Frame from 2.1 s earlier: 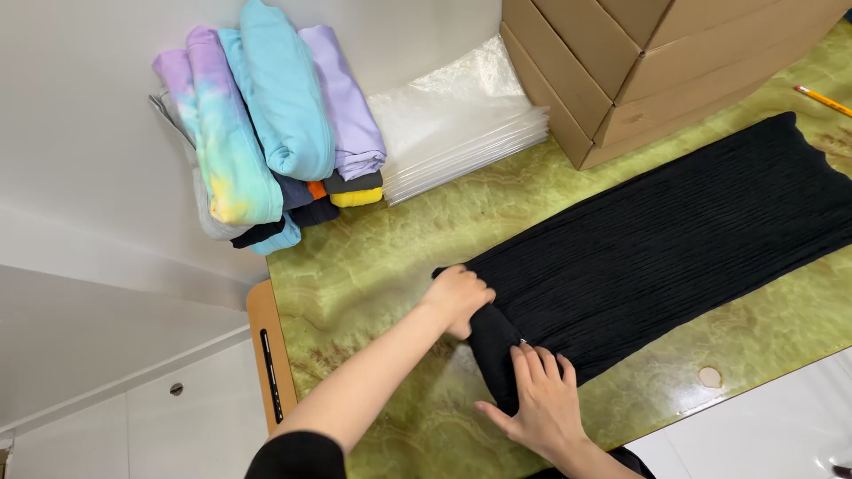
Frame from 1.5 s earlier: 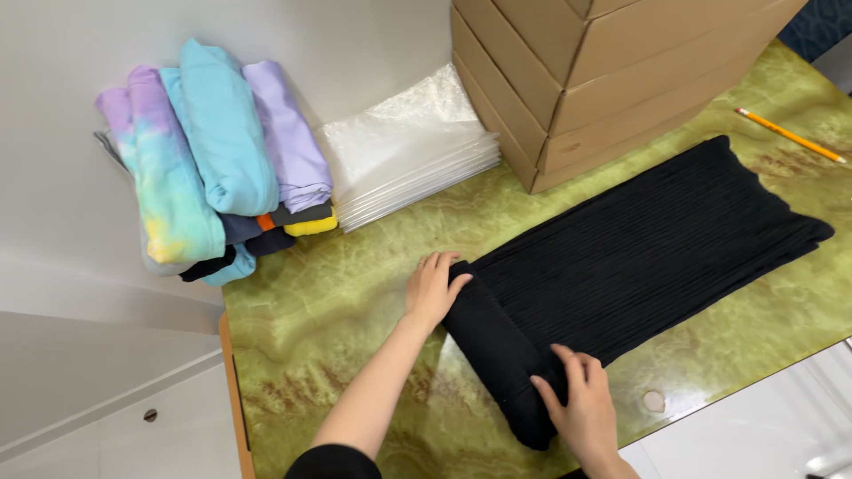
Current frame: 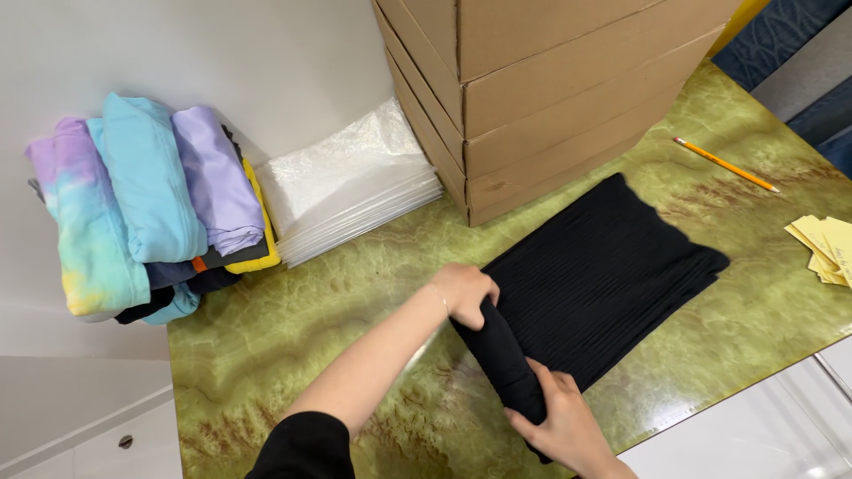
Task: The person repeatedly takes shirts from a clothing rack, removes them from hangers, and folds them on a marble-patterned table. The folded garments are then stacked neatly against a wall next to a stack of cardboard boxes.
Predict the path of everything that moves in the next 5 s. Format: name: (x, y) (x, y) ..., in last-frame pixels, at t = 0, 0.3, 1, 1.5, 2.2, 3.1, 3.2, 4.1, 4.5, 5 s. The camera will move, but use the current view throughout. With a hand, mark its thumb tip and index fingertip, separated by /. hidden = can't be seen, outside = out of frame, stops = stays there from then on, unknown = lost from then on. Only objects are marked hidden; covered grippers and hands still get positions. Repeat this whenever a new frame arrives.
black ribbed garment: (579, 303) (573, 309) (585, 321) (599, 342) (637, 322) (389, 344) (360, 341) (115, 182) stops
left hand: (476, 316)/(493, 307) (494, 286)/(475, 265) (497, 310)/(520, 299) (564, 288)/(537, 270) (601, 302)/(563, 290) (388, 373)/(375, 360) (350, 376)/(342, 365) (64, 193)/(44, 191) (248, 326)/(242, 310) (344, 407)/(341, 375)
right hand: (509, 414)/(524, 359) (569, 378)/(594, 356) (576, 414)/(575, 355) (630, 384)/(642, 351) (705, 352)/(688, 332) (419, 366)/(418, 352) (395, 366)/(399, 345) unknown

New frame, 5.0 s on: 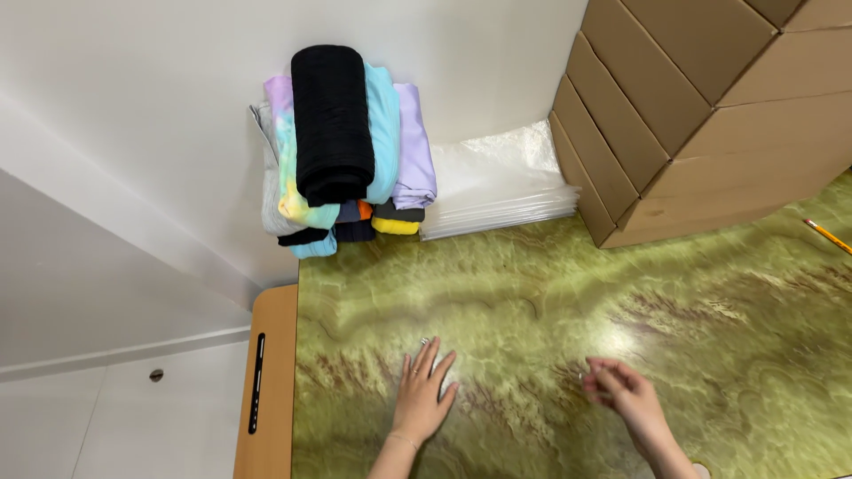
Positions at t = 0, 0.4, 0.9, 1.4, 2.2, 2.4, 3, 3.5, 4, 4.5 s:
left hand: (458, 383)/(457, 353) (453, 397)/(437, 369) (465, 369)/(454, 352) (566, 337)/(562, 322) (571, 342)/(571, 332) (624, 337)/(623, 328) outside outside unknown
right hand: (597, 370)/(588, 362) (597, 334)/(587, 330) (666, 284)/(648, 279) (807, 333)/(783, 321) (815, 402)/(794, 389) outside outside unknown

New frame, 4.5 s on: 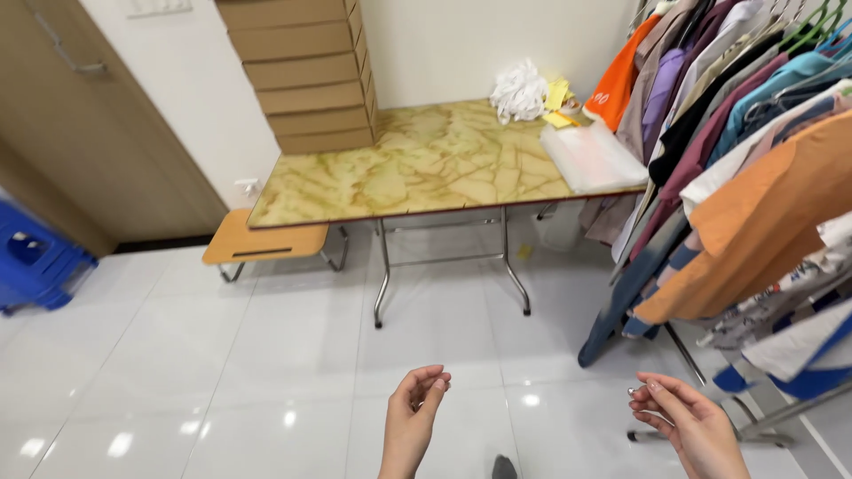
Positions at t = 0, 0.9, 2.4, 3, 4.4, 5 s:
blue and white striped T-shirt: (805, 353) (805, 353) (805, 353) (805, 353) (846, 347) (838, 314)
left hand: (441, 381)/(444, 370) (433, 177)/(430, 174) (559, 126)/(563, 125) (809, 115)/(822, 122) outside outside
right hand: (655, 384)/(639, 377) (571, 179)/(563, 180) (657, 155)/(657, 156) outside outside outside

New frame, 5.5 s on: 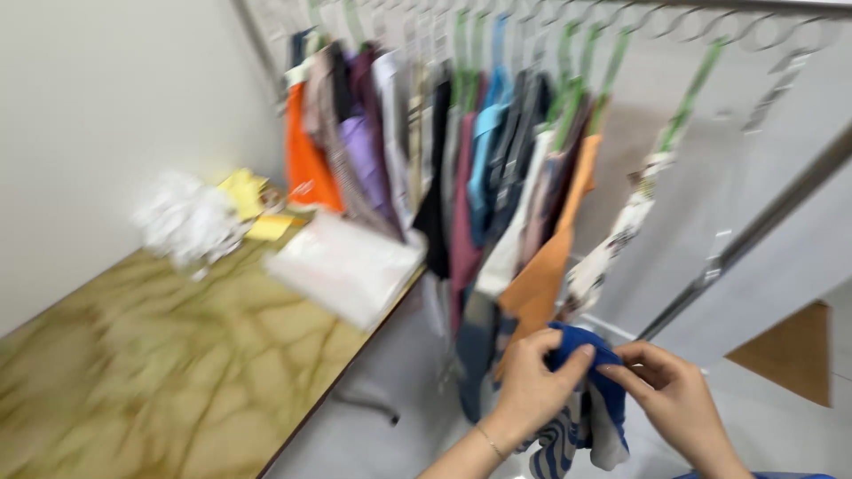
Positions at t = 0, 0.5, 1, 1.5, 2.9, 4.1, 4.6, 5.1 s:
blue and white striped T-shirt: (575, 406) outside outside (449, 447) (285, 444) (309, 465) (268, 465) (284, 443)
left hand: (592, 351)/(583, 367) outside outside outside outside outside outside outside
right hand: (608, 367)/(609, 362) outside outside (371, 455)/(369, 454) (260, 242)/(261, 236) (298, 276)/(296, 271) unknown

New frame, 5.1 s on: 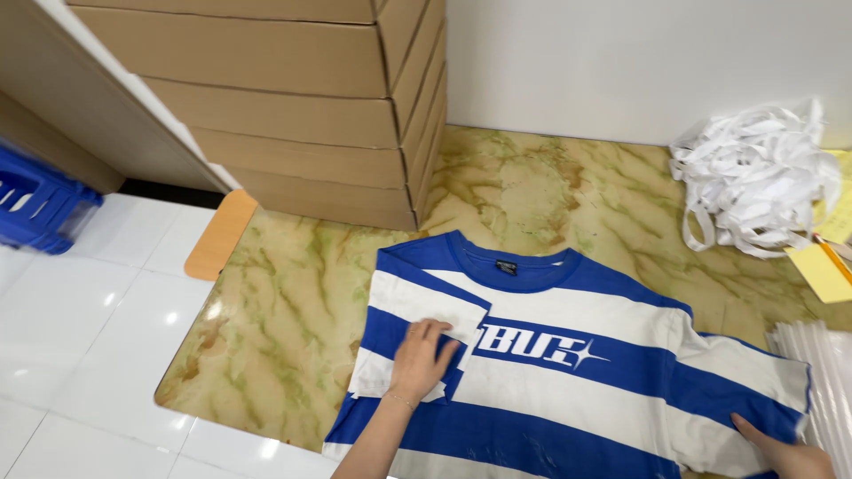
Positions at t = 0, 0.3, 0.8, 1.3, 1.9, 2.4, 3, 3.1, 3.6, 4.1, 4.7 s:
blue and white striped T-shirt: (519, 373) (523, 376) (501, 360) (503, 355) (509, 386) (505, 394) (504, 423) (508, 419) (508, 438) (513, 431) (516, 454)
left hand: (455, 342)/(449, 325) (413, 328)/(404, 298) (409, 315)/(401, 295) (401, 272)/(382, 269) (333, 316)/(362, 326) (386, 325)/(396, 317) (385, 369)/(394, 340) (387, 356)/(398, 333) (389, 395)/(384, 375) (377, 375)/(387, 360) (393, 409)/(393, 383)

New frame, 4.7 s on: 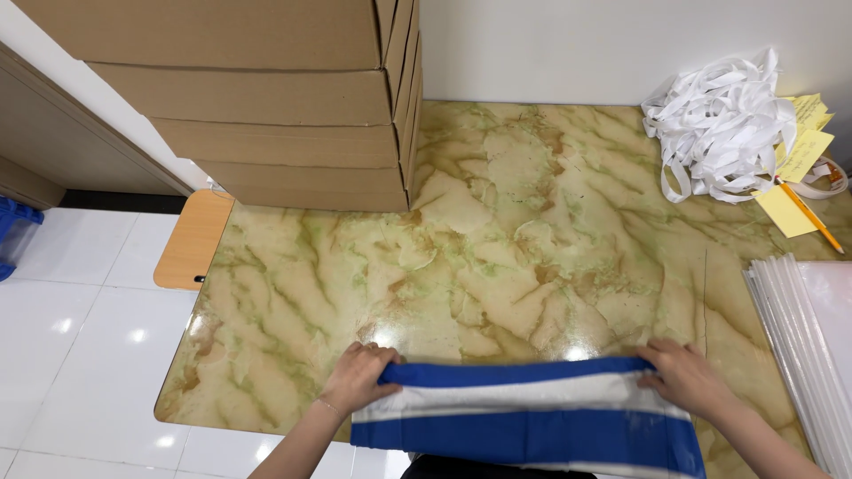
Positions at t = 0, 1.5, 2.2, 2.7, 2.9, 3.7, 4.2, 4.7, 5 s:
blue and white striped T-shirt: (522, 410) (513, 387) (510, 374) (507, 359) (515, 359) (618, 375) (610, 330) (504, 167) (450, 124)
left hand: (399, 386)/(396, 361) (402, 364)/(394, 324) (404, 376)/(393, 346) (413, 399)/(397, 365) (414, 391)/(394, 353) (643, 375)/(633, 356) (555, 402)/(601, 359) (500, 238)/(503, 189) (468, 179)/(455, 132)
right hand: (640, 380)/(634, 353) (626, 350)/(625, 317) (627, 363)/(623, 328) (606, 388)/(607, 334) (610, 379)/(598, 329) (563, 394)/(550, 379) (618, 346)/(617, 339) (541, 246)/(542, 237) (560, 246)/(551, 241)

